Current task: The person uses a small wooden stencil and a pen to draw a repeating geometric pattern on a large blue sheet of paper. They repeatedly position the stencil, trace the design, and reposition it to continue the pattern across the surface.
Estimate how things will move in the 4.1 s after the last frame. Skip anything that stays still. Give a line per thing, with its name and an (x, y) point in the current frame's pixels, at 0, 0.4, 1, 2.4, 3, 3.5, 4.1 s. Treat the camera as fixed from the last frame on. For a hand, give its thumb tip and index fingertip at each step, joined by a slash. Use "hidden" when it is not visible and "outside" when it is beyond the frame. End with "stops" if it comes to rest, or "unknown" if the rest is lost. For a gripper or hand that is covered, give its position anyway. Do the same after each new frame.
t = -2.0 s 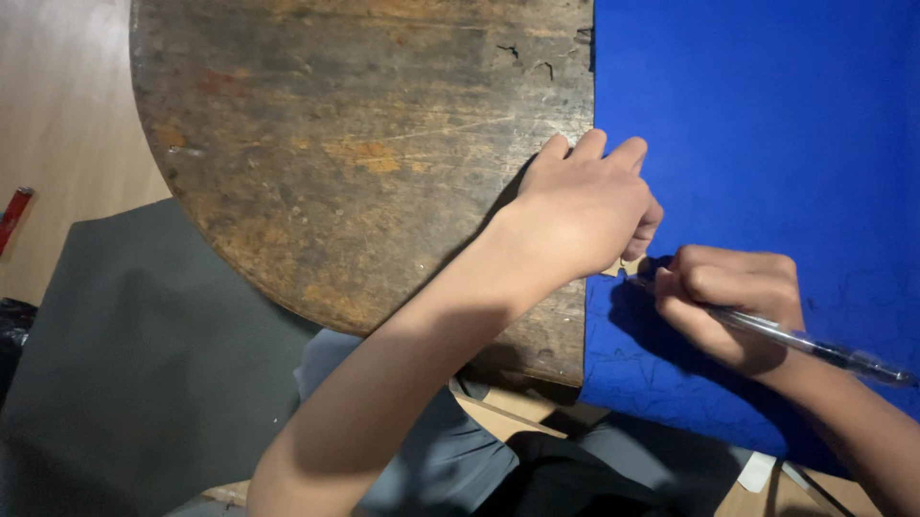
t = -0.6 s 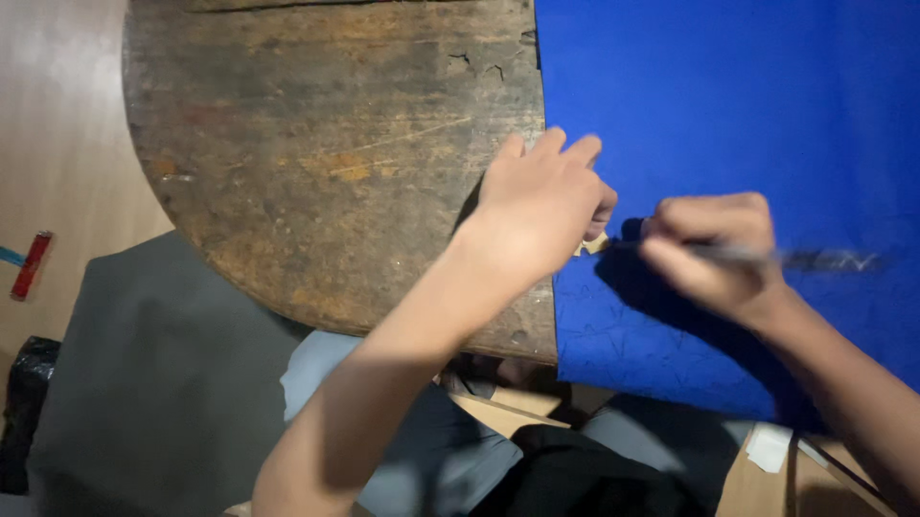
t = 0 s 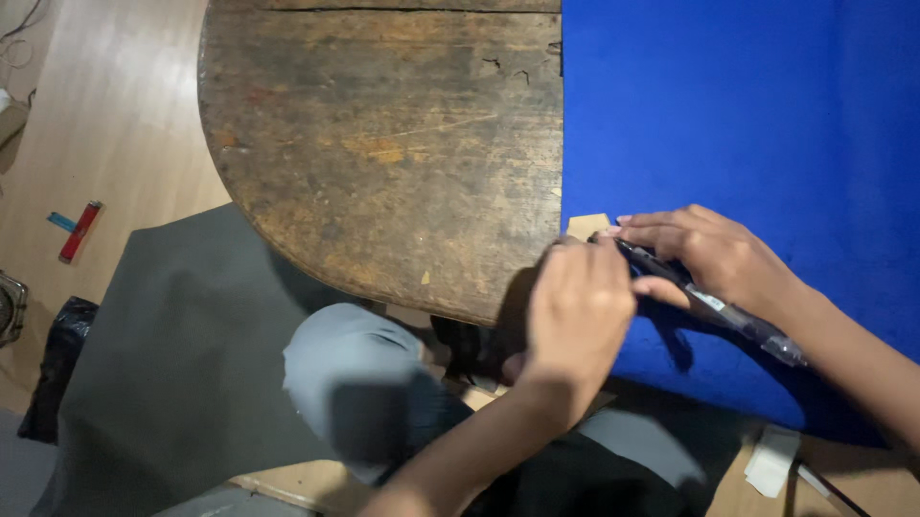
clear and black pen: (700, 299) (725, 259) (725, 203) (724, 211) (731, 201) (722, 188) (678, 178)
left hand: (607, 261)/(605, 233) (591, 264)/(600, 249) (592, 260)/(605, 232) (595, 258)/(607, 232) (598, 258)/(607, 233) (671, 293)/(611, 229) (667, 286)/(604, 229)
right hand: (633, 294)/(615, 237) (634, 246)/(640, 228) (629, 185)/(680, 216) (636, 195)/(691, 223) (644, 196)/(691, 222) (613, 190)/(646, 190) (585, 188)/(625, 208)

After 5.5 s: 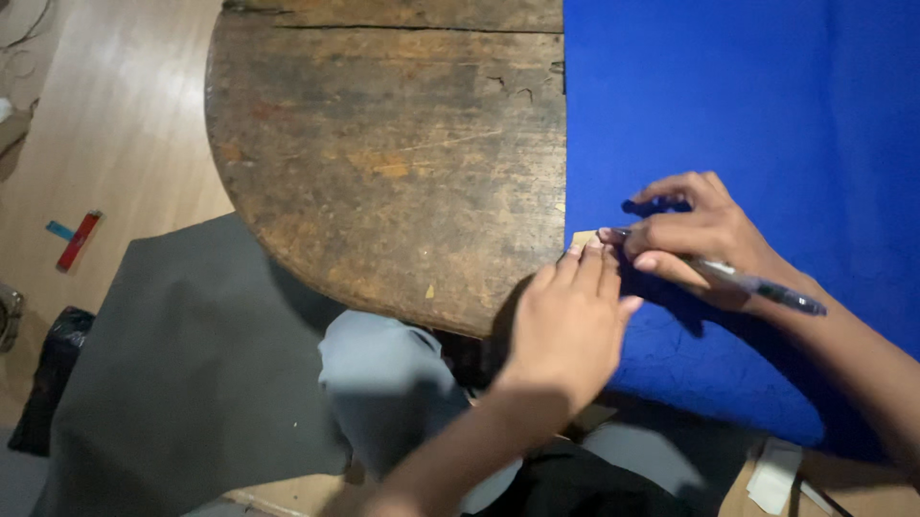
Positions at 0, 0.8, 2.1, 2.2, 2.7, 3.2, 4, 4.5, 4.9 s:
clear and black pen: (719, 271) (704, 276) (637, 193) (637, 191) (638, 193) (738, 174) (720, 283) (746, 267) (748, 266)
small wooden stencil: (588, 240) (586, 236) (583, 250) (582, 249) (580, 247) (590, 243) (610, 272) (631, 243) (631, 244)
left hand: (636, 300)/(610, 250) (659, 315)/(598, 247) (664, 279)/(629, 263) (665, 280)/(633, 270) (662, 280)/(630, 268) (662, 291)/(624, 253) (597, 232)/(661, 172) (636, 221)/(674, 146) (633, 229)/(677, 153)
right hand: (641, 263)/(632, 257) (629, 271)/(619, 252) (558, 217)/(609, 234) (567, 214)/(597, 236) (560, 219)/(586, 243) (646, 145)/(612, 174) (632, 292)/(617, 277) (641, 266)/(646, 247) (640, 262)/(650, 244)

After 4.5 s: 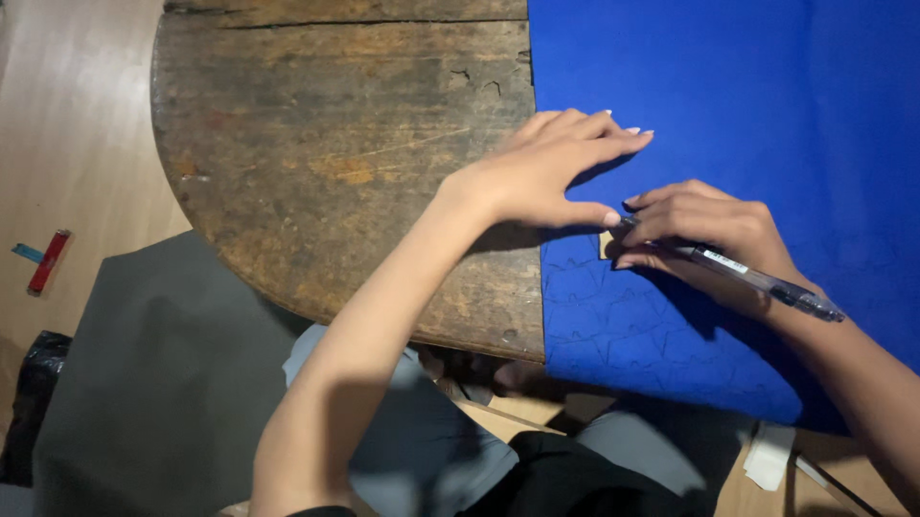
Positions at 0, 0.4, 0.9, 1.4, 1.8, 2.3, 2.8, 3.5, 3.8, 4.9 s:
clear and black pen: (730, 266) (733, 265) (734, 260) (761, 256) (749, 259) (723, 281) (719, 285) (763, 266) (752, 269) (752, 268)
left hand: (615, 218)/(651, 137) (613, 227)/(655, 144) (614, 236)/(654, 143) (621, 241)/(656, 143) (613, 235)/(656, 147) stops
right hand: (622, 268)/(626, 248) (620, 264)/(630, 245) (622, 263)/(626, 238) (676, 211)/(651, 221) (636, 240)/(688, 268) (614, 266)/(642, 277) (618, 270)/(658, 280) (649, 247)/(694, 266) (642, 244)/(693, 267) (646, 235)/(694, 265)

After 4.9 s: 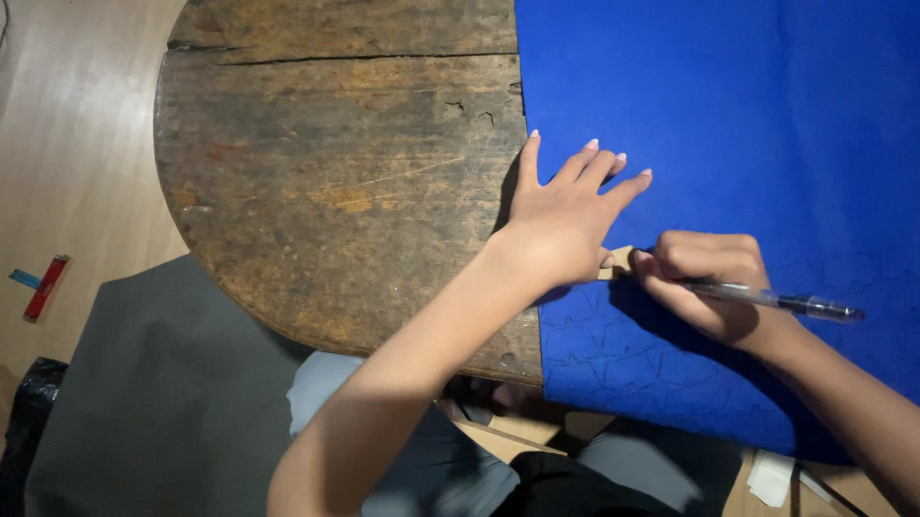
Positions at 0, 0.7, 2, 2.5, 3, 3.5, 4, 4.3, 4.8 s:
clear and black pen: (740, 293) (739, 295) (758, 295) (749, 297) (747, 299) (756, 289) (775, 299) (776, 295) (762, 247)
left hand: (602, 255)/(647, 174) (603, 254)/(647, 174) (602, 260)/(647, 174) (600, 254)/(627, 249) (601, 255)/(628, 253) (596, 250)/(628, 253) (601, 262)/(602, 197) (620, 294)/(627, 267) (616, 295)/(633, 258)
right hand: (637, 261)/(685, 289) (634, 261)/(676, 290) (651, 266)/(713, 291) (644, 271)/(701, 290) (643, 272)/(688, 293) (651, 270)/(680, 287) (687, 266)/(662, 265) (684, 258)/(673, 258) (662, 224)/(692, 261)

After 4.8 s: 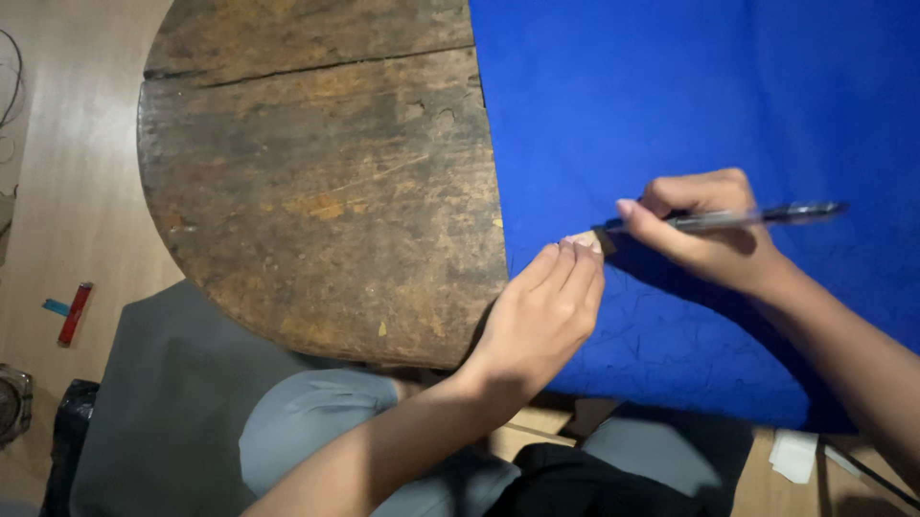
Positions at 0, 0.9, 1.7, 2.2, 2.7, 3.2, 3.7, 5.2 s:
clear and black pen: (722, 220) (729, 226) (742, 212) (662, 196) (679, 198) (670, 205) (666, 203) (704, 209)
small wooden stencil: (591, 240) (591, 240) (589, 241) (577, 251) stops
left hand: (583, 281)/(598, 242) (588, 288)/(599, 246) (589, 287)/(597, 245) (622, 291)/(598, 269) (573, 269)/(580, 252) (570, 284)/(583, 251) (611, 299)/(591, 270) (674, 322)/(604, 252)
right hand: (621, 206)/(655, 240) (625, 212)/(670, 242) (634, 196)/(694, 229) (568, 206)/(622, 225) (583, 205)/(630, 229) (575, 206)/(619, 231) (579, 215)/(624, 232) (596, 189)/(603, 217)

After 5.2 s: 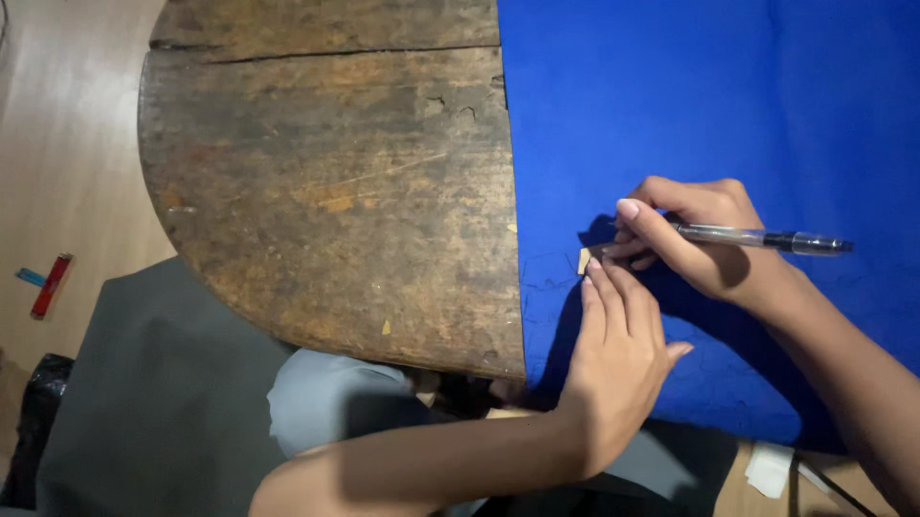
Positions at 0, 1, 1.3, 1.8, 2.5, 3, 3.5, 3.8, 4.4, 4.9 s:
clear and black pen: (733, 236) (672, 237) (678, 235) (784, 190) (714, 267) (702, 273) (714, 260) (749, 253) (713, 268) (715, 266)
large blue paper sheet: (719, 213) (719, 213) (719, 213) (719, 213) (698, 235) (688, 225) stops
left hand: (685, 343)/(622, 269) (686, 344)/(629, 271) (685, 350)/(633, 278) (642, 318)/(630, 294) (511, 305)/(536, 161) (575, 233)/(597, 178) (586, 255)/(620, 171) (587, 266)/(630, 179) (593, 250)/(627, 180) (589, 255)/(630, 174)
right hand: (624, 205)/(627, 234) (577, 243)/(624, 265) (580, 246)/(623, 265) (720, 158)/(648, 174) (622, 254)/(614, 268) (604, 261)/(597, 260) (605, 267)/(616, 251) (629, 258)/(633, 226) (607, 281)/(608, 254) (610, 268)/(606, 250)

